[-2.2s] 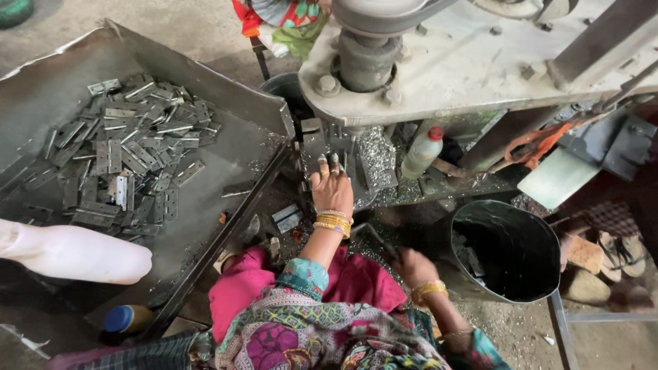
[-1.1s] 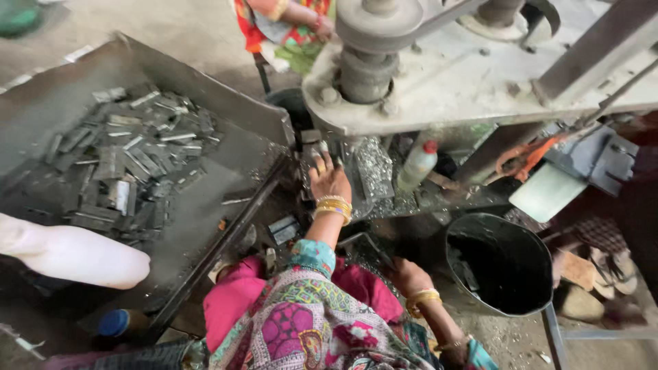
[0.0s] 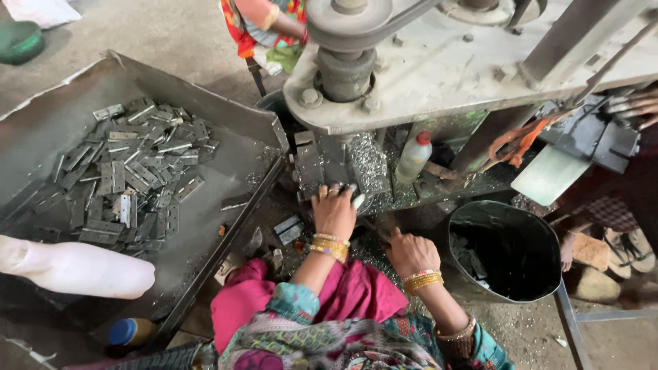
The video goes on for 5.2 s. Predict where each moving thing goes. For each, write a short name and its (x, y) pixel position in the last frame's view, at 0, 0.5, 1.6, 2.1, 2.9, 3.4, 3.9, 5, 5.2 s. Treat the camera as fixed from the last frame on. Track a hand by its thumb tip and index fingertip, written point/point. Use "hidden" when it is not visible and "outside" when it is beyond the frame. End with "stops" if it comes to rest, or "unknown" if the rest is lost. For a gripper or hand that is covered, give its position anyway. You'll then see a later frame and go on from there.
metal lever handle: (380, 236) (379, 236) (383, 260) (376, 234) (376, 231) (377, 235) (400, 225) (388, 248) (388, 262)
dark steel hinge: (340, 189) (331, 174) (326, 158) hidden hidden hidden hidden hidden hidden
dark steel hinge: (235, 201) (235, 201) (235, 201) (235, 201) (227, 194) (245, 198) (383, 211) (330, 172) (329, 176)
left hand: (353, 202)/(349, 185) (338, 185)/(331, 174) (333, 174)/(327, 159) (310, 180)/(305, 167) (242, 208)/(238, 197) (251, 200)/(241, 192) (389, 214)/(387, 208) (338, 181)/(327, 172) (338, 187)/(330, 176)
right hand: (387, 248)/(398, 237) (385, 250)/(395, 237) (388, 270)/(395, 264) (387, 241)/(396, 226) (384, 240)/(393, 226) (381, 240)/(392, 227) (395, 231)/(400, 208) (389, 260)/(396, 255) (389, 274)/(395, 268)

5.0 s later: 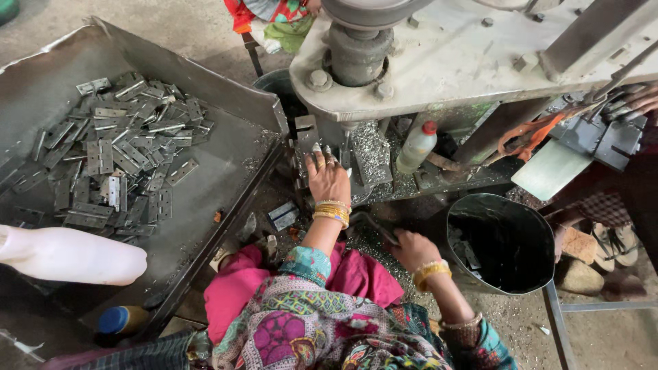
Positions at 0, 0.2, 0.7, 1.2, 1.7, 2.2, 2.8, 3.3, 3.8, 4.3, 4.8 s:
metal lever handle: (389, 236) (387, 250) (385, 243) (385, 241) (385, 225) (387, 222) (384, 250) (383, 250) (384, 242) (386, 223) (384, 221)
dark steel hinge: (183, 172) (183, 172) (183, 172) (183, 172) (183, 172) (183, 172) (183, 172) (183, 172) (183, 172) (183, 172) (190, 159)
left hand: (342, 167)/(331, 157) (342, 174)/(334, 162) (340, 170)/(336, 156) (334, 163)/(332, 147) (346, 185)/(336, 164) (356, 177)/(353, 174) (334, 172)/(329, 163) (340, 168)/(335, 153) (338, 163)/(334, 151) (225, 179)/(213, 181) (218, 165)/(214, 159)
right hand: (390, 248)/(397, 243) (389, 262)/(394, 256) (387, 255)/(396, 255) (388, 255)/(398, 253) (390, 231)/(404, 220) (387, 220)/(399, 211) (380, 259)/(392, 260) (387, 262)/(392, 253) (383, 255)/(389, 250) (402, 217)/(411, 222) (403, 215)/(412, 221)

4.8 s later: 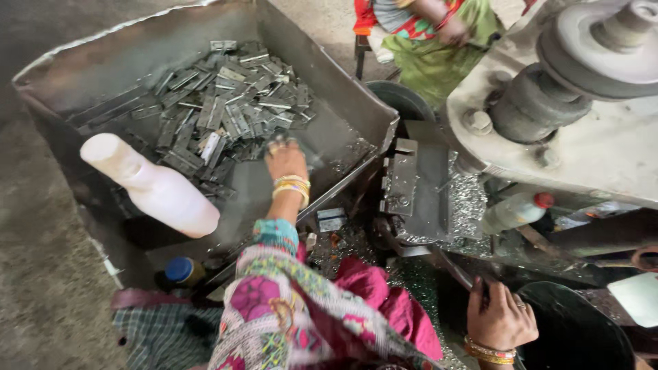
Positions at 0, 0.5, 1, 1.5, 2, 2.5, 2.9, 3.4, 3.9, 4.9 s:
metal lever handle: (461, 275) (461, 276) (488, 282) (488, 282) (452, 272) (438, 293) (438, 293) (432, 293) (455, 280) (440, 294)
dark steel hinge: (285, 142) (280, 176) (428, 254) (433, 267) (431, 220) (439, 195) (438, 191) hidden hidden hidden
left hand: (296, 152)/(294, 144) (282, 182)/(268, 172) (401, 238)/(401, 217) (404, 243)/(404, 235) (418, 225)/(413, 209) (427, 203)/(422, 185) (423, 196)/(422, 178) (423, 190)/(422, 174) (417, 248)/(418, 233) (424, 207)/(419, 190)
right hand: (482, 277)/(490, 286) (476, 280)/(484, 291) (426, 273)/(443, 248) (417, 261)/(414, 242) (461, 285)/(470, 276) (432, 309)/(438, 301) (440, 304)/(447, 298) (431, 308)/(438, 300) (458, 280)/(474, 277) (434, 307)/(443, 303)

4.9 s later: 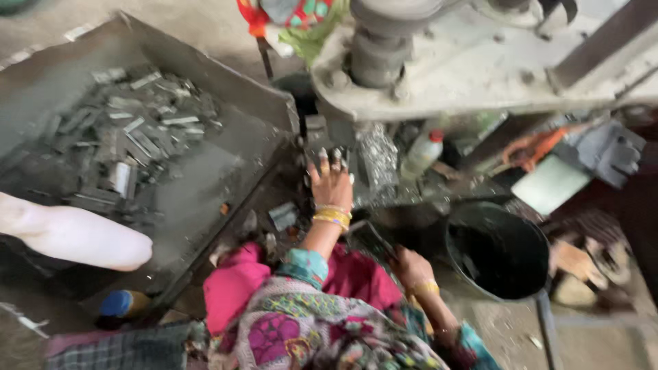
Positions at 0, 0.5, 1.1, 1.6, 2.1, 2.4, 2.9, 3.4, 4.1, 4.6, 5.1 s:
metal lever handle: (387, 247) (383, 246) (383, 247) (385, 230) (375, 223) (379, 220) (375, 219) (385, 246) (385, 249) (382, 232) (374, 215)
dark steel hinge: (230, 181) (230, 181) (230, 181) (230, 181) (217, 182) (217, 201) (333, 182) (333, 165) (329, 155) hidden hidden
left hand: (346, 174)/(338, 160) (340, 173)/(338, 167) (341, 162)/(337, 149) (328, 164)/(320, 149) (225, 179)/(220, 170) (216, 194)/(198, 192) (345, 198)/(349, 185) (346, 172)/(335, 157) (339, 167)/(335, 153) (351, 171)/(336, 153) (353, 167)/(350, 168)
right hand: (385, 259)/(394, 254) (386, 255)/(393, 251) (389, 261)/(397, 255) (396, 242)/(406, 227) (389, 221)/(399, 225) (391, 217)/(401, 219) (386, 223)/(395, 220) (389, 257)/(400, 255) (390, 263)/(397, 260) (387, 240)/(401, 234) (379, 212)/(396, 211)

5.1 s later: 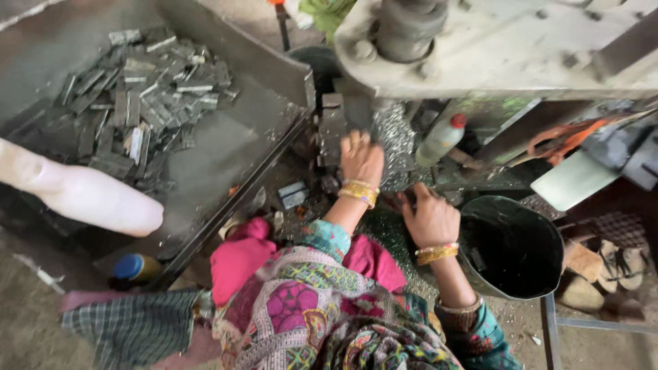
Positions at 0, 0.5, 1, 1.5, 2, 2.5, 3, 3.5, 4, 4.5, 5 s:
metal lever handle: (396, 200) (396, 208) (396, 230) (394, 234) (393, 231) (396, 241) (411, 214) (410, 214) (410, 218) (407, 212) (403, 213)
shiny steel hinge: (137, 143) (137, 143) (137, 143) (137, 143) (137, 143) (137, 143) (137, 143) (137, 143) (147, 143) (145, 155) (145, 155)
left hand: (377, 150)/(373, 151) (368, 162)/(356, 151) (364, 160)/(359, 149) (362, 149)/(357, 133) (358, 152)/(356, 132) (359, 153)/(356, 144) (237, 160)/(221, 145) (172, 162)/(134, 169) (229, 149)/(204, 146) (243, 141)/(210, 138) (227, 162)/(201, 165)
right hand: (401, 197)/(418, 199) (400, 223)/(416, 207) (402, 246)/(409, 240) (396, 241)/(404, 239) (394, 244)/(402, 243) (395, 251)/(405, 244) (433, 212)/(440, 214) (432, 214)/(439, 223) (428, 216)/(437, 224) (429, 213)/(438, 224) (419, 209)/(428, 221)

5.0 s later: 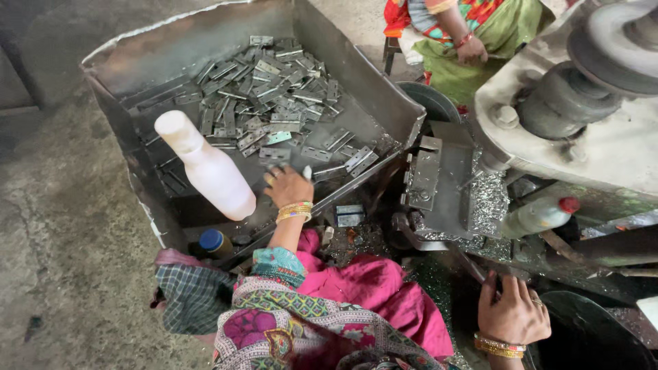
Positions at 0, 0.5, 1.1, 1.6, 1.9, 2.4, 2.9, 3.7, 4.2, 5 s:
metal lever handle: (473, 269) (471, 270) (473, 272) (470, 267) (465, 273) (452, 293) (448, 291) (441, 298) (445, 294) (462, 266)
dark steel hinge: (275, 156) (275, 156) (288, 175) (437, 193) (434, 206) (441, 190) (441, 192) (435, 181) (438, 173) hidden
left hand: (307, 169)/(283, 166) (337, 150)/(335, 150) (293, 177)/(293, 178) (426, 199)/(429, 182) (440, 222)/(435, 203) (443, 212)/(437, 199) (442, 211)/(436, 199) (436, 198)/(436, 180) (438, 191)/(438, 175) (458, 215)/(459, 201)
right hand: (493, 271)/(500, 286) (495, 273)/(504, 290) (491, 277)/(500, 284) (479, 279)/(489, 281) (471, 292)/(485, 287) (449, 312)/(459, 310) (451, 309)/(460, 309) (442, 311)/(452, 307) (443, 311)/(450, 313) (468, 275)/(484, 276)

